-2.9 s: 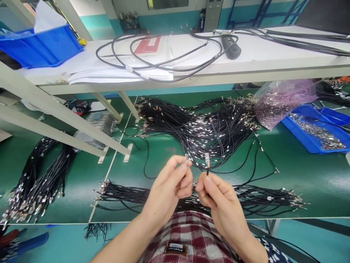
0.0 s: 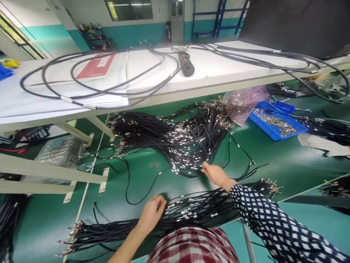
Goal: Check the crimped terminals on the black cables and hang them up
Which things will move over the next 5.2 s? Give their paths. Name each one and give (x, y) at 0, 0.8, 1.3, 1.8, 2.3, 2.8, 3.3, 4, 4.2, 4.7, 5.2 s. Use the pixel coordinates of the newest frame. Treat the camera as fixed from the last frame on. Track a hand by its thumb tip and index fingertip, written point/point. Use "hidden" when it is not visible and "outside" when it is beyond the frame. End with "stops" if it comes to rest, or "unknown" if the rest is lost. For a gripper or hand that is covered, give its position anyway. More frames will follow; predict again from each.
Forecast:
black cable with crimped terminals: (197, 175) (190, 198) (178, 190) (154, 192) (171, 205) (161, 208) (168, 238) (178, 223) (178, 226) (164, 227) (154, 227)
left hand: (167, 201)/(165, 208) (151, 152)/(155, 153) (155, 184)/(158, 186) (158, 195)/(158, 198) (176, 221)/(178, 224) (155, 186)/(159, 189) (174, 212)/(184, 223) (174, 222)/(175, 234) (169, 220)/(166, 245) (141, 206)/(154, 222) (158, 206)/(156, 221)
right hand: (201, 170)/(203, 169) (236, 231)/(230, 226) (213, 191)/(207, 186) (176, 142)/(172, 144) (163, 183)/(155, 187) (168, 207)/(157, 217) (167, 192)/(177, 202) (166, 210)/(182, 225) (163, 214)/(179, 229) (176, 200)/(166, 222) (160, 230)/(157, 237)

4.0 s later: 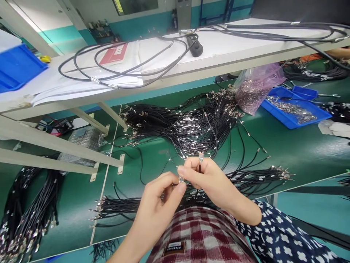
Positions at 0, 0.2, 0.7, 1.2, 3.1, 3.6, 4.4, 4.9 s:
black cable with crimped terminals: (189, 183) (189, 183) (177, 183) (168, 184) hidden hidden hidden hidden
pair of black cables with crimped terminals: hidden hidden hidden hidden hidden (211, 172) (182, 177) (180, 182)
left hand: (185, 183)/(185, 194) (181, 181)/(179, 201) (157, 167)/(168, 181) (171, 168)/(170, 180) unknown
right hand: (178, 168)/(192, 183) (176, 170)/(189, 185) (186, 163)/(178, 180) (173, 186)/(171, 191) (218, 165)/(214, 165) (230, 151)/(224, 152) (191, 190)/(183, 200) (185, 196)/(179, 206)

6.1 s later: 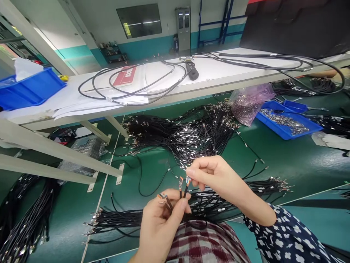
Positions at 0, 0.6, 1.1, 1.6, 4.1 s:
pair of black cables with crimped terminals: (182, 196) (183, 195) (184, 195) (187, 203) hidden
left hand: (187, 197)/(189, 199) (187, 197)/(186, 204) (189, 195)/(187, 206) (186, 191)/(194, 195) (147, 183)/(147, 184)
right hand: (183, 174)/(190, 183) (186, 175)/(192, 186) (186, 182)/(189, 184) (182, 174)/(188, 179) (234, 170)/(234, 171)

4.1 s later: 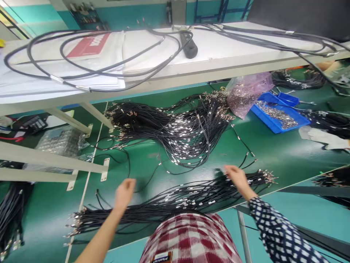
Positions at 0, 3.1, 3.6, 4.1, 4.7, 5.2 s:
small bunch of black cables with crimped terminals: hidden (245, 193) (211, 184) (189, 203) (191, 210) (191, 212)
left hand: (135, 181)/(135, 182) (176, 198)/(181, 197) (157, 190)/(174, 182) (173, 182)/(191, 176) (170, 182)/(161, 204) (178, 191)/(168, 212)
right hand: (227, 165)/(226, 167) (253, 168)/(238, 178) (202, 181)/(198, 193) (172, 204)/(172, 204) (173, 218)/(178, 219) (172, 222)/(179, 221)

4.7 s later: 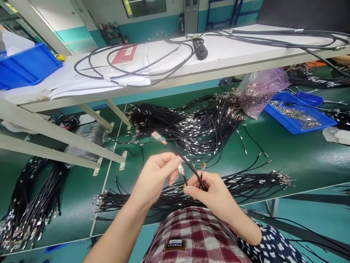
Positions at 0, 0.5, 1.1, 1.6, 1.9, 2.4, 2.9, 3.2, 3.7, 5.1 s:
small bunch of black cables with crimped terminals: (199, 183) (199, 184) (200, 182) (199, 183) (199, 183) (218, 168) (207, 167) (207, 170) (201, 176) (205, 226)
left hand: (182, 158)/(174, 174) (188, 164)/(180, 181) (190, 170)/(197, 180) (199, 184)/(199, 182) (196, 179)/(195, 184) (187, 175)/(188, 179) (191, 181)/(194, 192) (196, 183)/(191, 200) (168, 140)/(173, 138) (198, 179)/(204, 195)
right hand: (183, 189)/(188, 192) (182, 192)/(188, 193) (183, 188)/(190, 192) (186, 191)/(186, 190) (182, 192)/(182, 188) (203, 170)/(199, 164) (197, 170)/(202, 184) (194, 173)/(201, 186) (203, 178)/(190, 197) (194, 167)/(197, 164)

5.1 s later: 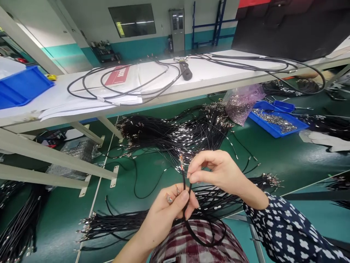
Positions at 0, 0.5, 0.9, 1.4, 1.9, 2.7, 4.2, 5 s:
small bunch of black cables with crimped terminals: (200, 237) (202, 239) (203, 240) (203, 243) (204, 238) (204, 240) (205, 237) (206, 235)
left hand: (190, 190)/(198, 206) (186, 189)/(192, 202) (185, 186)/(190, 198) (195, 191)/(198, 203) (190, 187)/(194, 197) (184, 190)/(192, 208) (190, 200)/(191, 226) (191, 199)/(191, 223)
right hand: (186, 179)/(189, 175) (182, 171)/(194, 183) (180, 171)/(189, 182) (169, 165)/(186, 173) (182, 165)/(179, 177) (175, 181)/(182, 194) (180, 192)/(178, 191) (181, 190)/(189, 193)

